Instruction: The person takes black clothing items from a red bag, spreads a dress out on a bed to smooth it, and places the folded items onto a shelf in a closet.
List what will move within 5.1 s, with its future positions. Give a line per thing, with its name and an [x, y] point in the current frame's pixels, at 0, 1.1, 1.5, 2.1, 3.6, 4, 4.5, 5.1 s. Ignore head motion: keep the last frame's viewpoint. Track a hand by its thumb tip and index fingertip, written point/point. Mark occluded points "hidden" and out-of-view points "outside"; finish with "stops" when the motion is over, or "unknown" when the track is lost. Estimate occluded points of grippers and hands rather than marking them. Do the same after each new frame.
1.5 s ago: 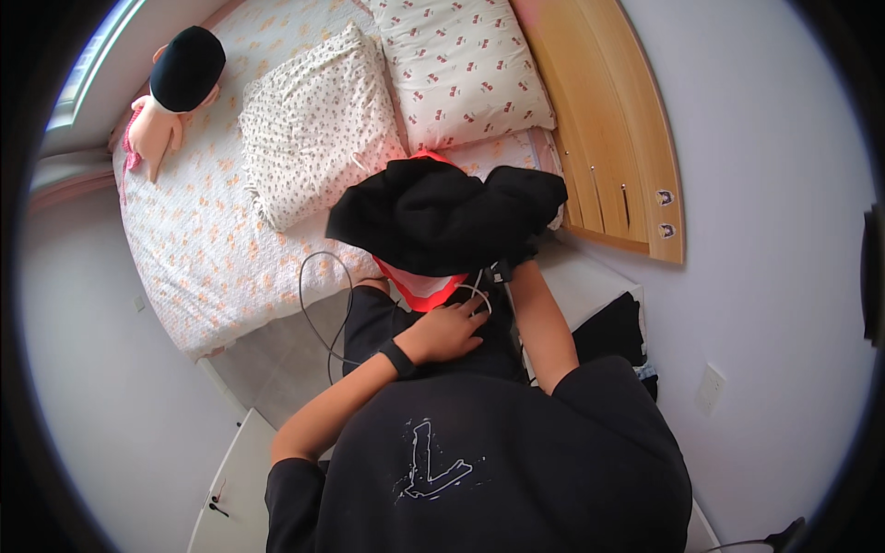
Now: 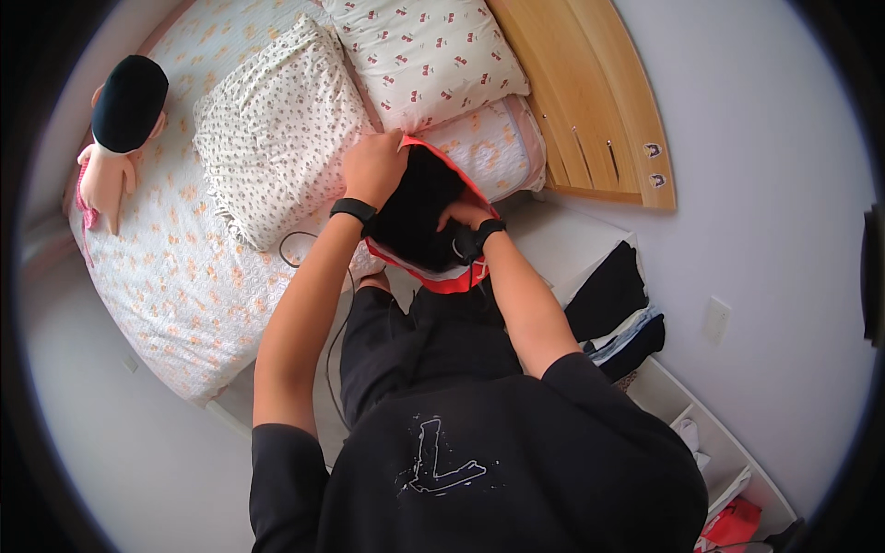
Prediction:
black garment: [419, 214] [406, 199] [446, 192] [425, 195] stops
folded black garment: [608, 293] [608, 293] [608, 293] [608, 293] [580, 358] [558, 349] [564, 314] [571, 348]
red bag with white handles: [431, 228] [432, 205] [431, 194] [436, 221] stops
left hand: [406, 142]/[397, 143] [356, 137]/[338, 160] [402, 181]/[384, 189] [322, 143]/[321, 159] [519, 317]/[529, 325] [514, 314]/[531, 315] [567, 327]/[589, 326] [556, 354]/[577, 352]
right hand: [440, 228]/[437, 210] [401, 223]/[407, 164] [408, 197]/[408, 166] [487, 347]/[480, 325] [579, 369]/[577, 359] [582, 431]/[565, 421] [633, 470]/[631, 476] [646, 449]/[662, 421]

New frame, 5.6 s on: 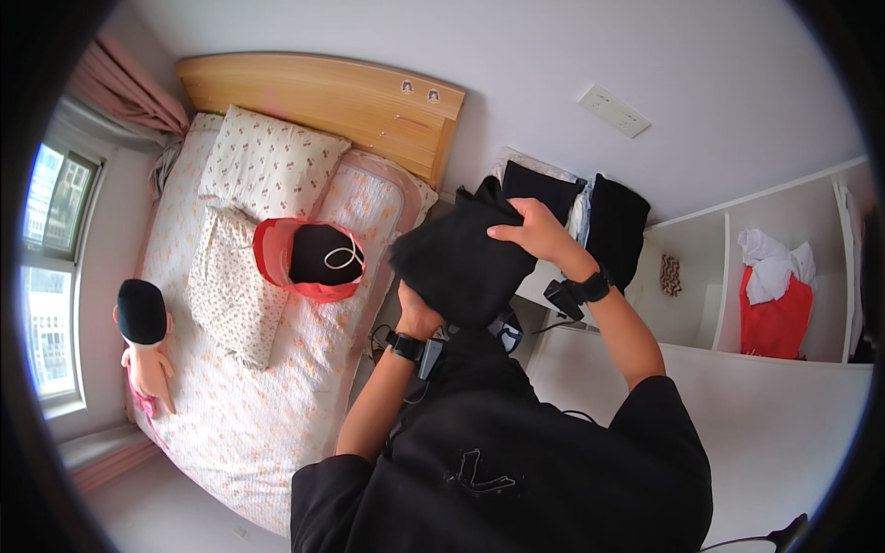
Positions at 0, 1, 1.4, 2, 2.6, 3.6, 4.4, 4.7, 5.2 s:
folded black garment: [463, 256] [397, 286] [365, 298] [304, 242] [322, 266] [311, 264] [304, 262] [312, 256] [312, 256]
left hand: [412, 263]/[445, 252] [383, 264]/[416, 240] [339, 295]/[361, 269] [276, 278]/[288, 267] [292, 294]/[291, 301] [286, 289]/[286, 292] [287, 288]/[286, 290] [290, 301]/[291, 322] [333, 330]/[326, 346]
right hand: [492, 236]/[493, 225] [440, 261]/[454, 227] [397, 285]/[391, 276] [320, 233]/[323, 221] [336, 263]/[331, 258] [300, 268]/[288, 262] [291, 274]/[296, 258] [393, 235]/[385, 242] [536, 241]/[529, 250]

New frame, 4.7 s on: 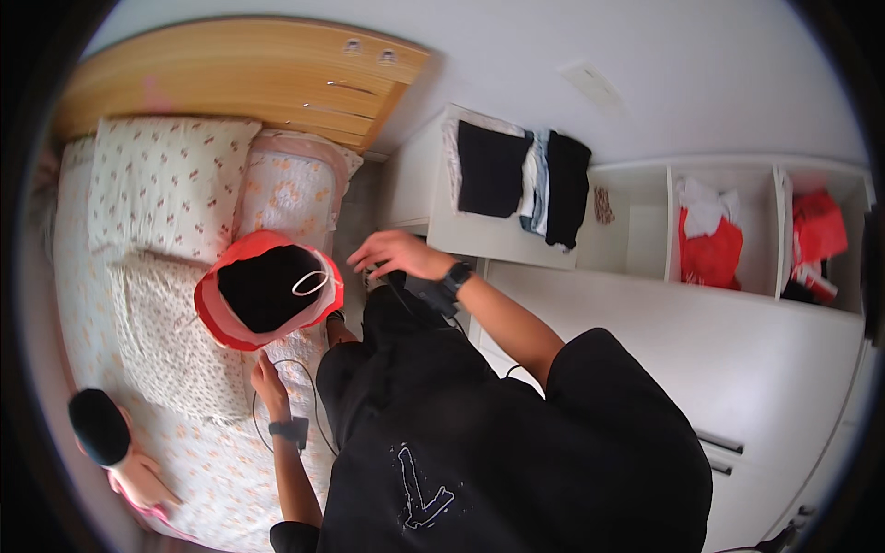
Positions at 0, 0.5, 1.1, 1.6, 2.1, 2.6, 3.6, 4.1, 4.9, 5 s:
folded dark navy garment: [491, 170] [491, 170] [499, 172] [506, 202] [554, 217] [496, 343] [321, 346] [272, 323] [255, 284] [260, 285]
left hand: [261, 350]/[272, 371] [328, 365]/[329, 385] [378, 360]/[372, 378] [441, 320]/[430, 331] [436, 270]/[444, 281] [447, 281]/[479, 275] [330, 345]/[311, 322] [269, 312]/[254, 291] [266, 300]/[209, 286] [267, 295]/[220, 284]
right hand: [378, 247]/[367, 256] [491, 203]/[481, 211] [489, 195]/[483, 197] [500, 223]/[491, 216] [548, 214]/[544, 193] [503, 396]/[470, 359] [359, 324]/[321, 308] [314, 321]/[285, 310] [294, 292]/[265, 280] [299, 280]/[270, 272]

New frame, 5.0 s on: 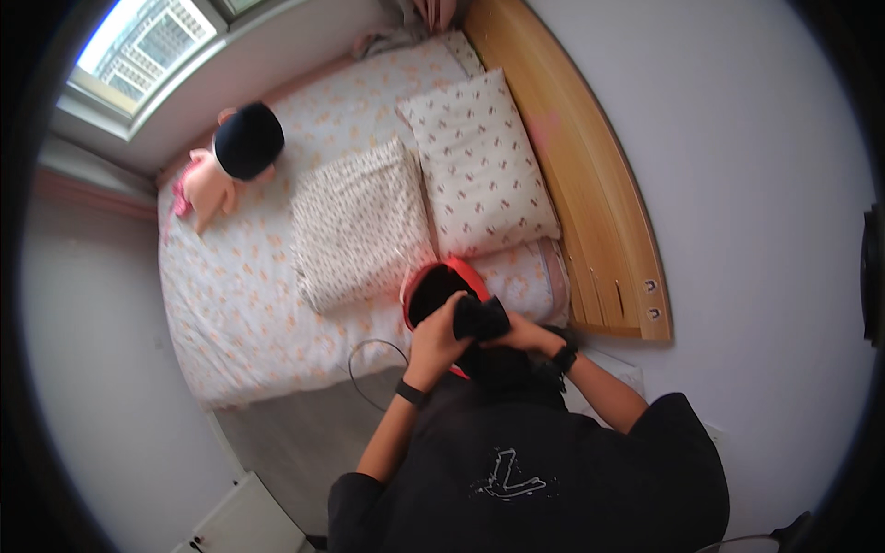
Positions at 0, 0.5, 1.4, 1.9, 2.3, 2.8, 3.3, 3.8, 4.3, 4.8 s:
folded dark navy garment: [484, 329] [499, 321] [455, 306] [444, 302] [440, 305] [442, 299] [449, 296] [450, 320] stops
red bag with white handles: [442, 294] [442, 294] [459, 315] [453, 312] [446, 306] stops
pale pink patterned garment: [615, 383] [615, 383] [615, 383] [615, 383] [615, 383] [615, 383] [615, 383] [615, 383] [615, 383] [608, 415]
left hand: [475, 334]/[468, 293] [473, 331]/[457, 301] [412, 293]/[403, 293] [403, 299]/[396, 300] [372, 327]/[372, 328] [327, 378]/[330, 378] [349, 366]/[352, 366] [404, 386]/[406, 388] [461, 413]/[460, 414] [445, 420]/[445, 421]
right hand: [487, 348]/[479, 319] [510, 343]/[500, 319] [462, 303]/[462, 300] [445, 299]/[473, 289] [432, 317]/[445, 274] [421, 309]/[446, 265] [420, 298]/[438, 265] [470, 388]/[473, 386] [574, 451]/[572, 449] [585, 431]/[580, 429]

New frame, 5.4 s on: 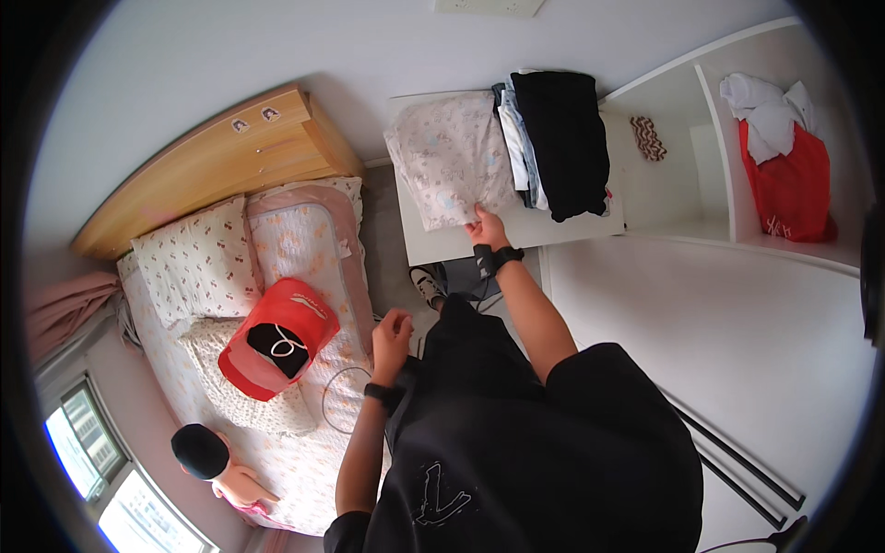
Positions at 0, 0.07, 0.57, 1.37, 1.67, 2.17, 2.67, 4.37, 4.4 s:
pale pink patterned garment: [451, 158] [450, 161] [444, 192] [441, 194] [442, 199] [432, 200] [457, 151] [442, 154] [442, 154]
left hand: [406, 318]/[408, 319] [411, 312]/[413, 313] [417, 273]/[413, 265] [411, 271]/[401, 268] [411, 285]/[402, 280] [401, 277]/[401, 270] [401, 195]/[404, 165] [480, 212]/[479, 205] [481, 217]/[480, 210]
right hand: [477, 202]/[474, 202] [474, 209]/[472, 207] [468, 264]/[461, 261] [466, 262]/[466, 264] [474, 270]/[474, 268] [459, 264]/[455, 256] [490, 157]/[481, 152] [569, 192]/[551, 183] [566, 190]/[550, 181]

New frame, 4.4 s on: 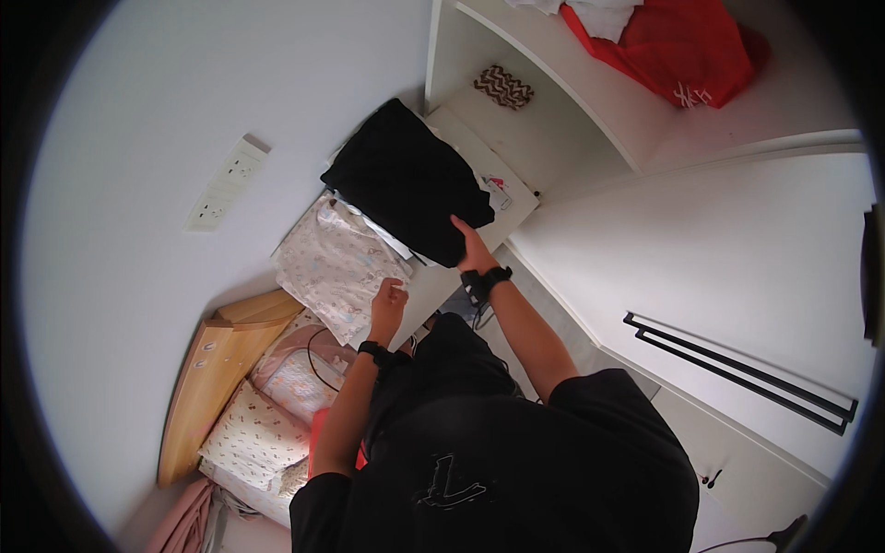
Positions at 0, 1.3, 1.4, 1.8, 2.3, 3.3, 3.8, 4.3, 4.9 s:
brown and white zigzag cloth: [503, 87] [503, 87] [503, 87] [503, 78] [600, 103] [533, 54] [581, 81] [550, 49] [502, 109]
left hand: [404, 291]/[400, 284] [451, 348]/[450, 348] [451, 311]/[449, 307] [418, 181]/[401, 162] [426, 184]/[410, 163] [423, 200]/[409, 188] [425, 195]/[415, 183] [425, 197]/[413, 188] [429, 193]/[422, 181]
right hand: [457, 215]/[441, 214] [516, 248]/[515, 245] [500, 186]/[501, 177] [501, 84]/[499, 69] [585, 99]/[594, 96] [521, 65]/[527, 53] [579, 69]/[580, 63] [536, 50]/[544, 44] [521, 111]/[508, 107]

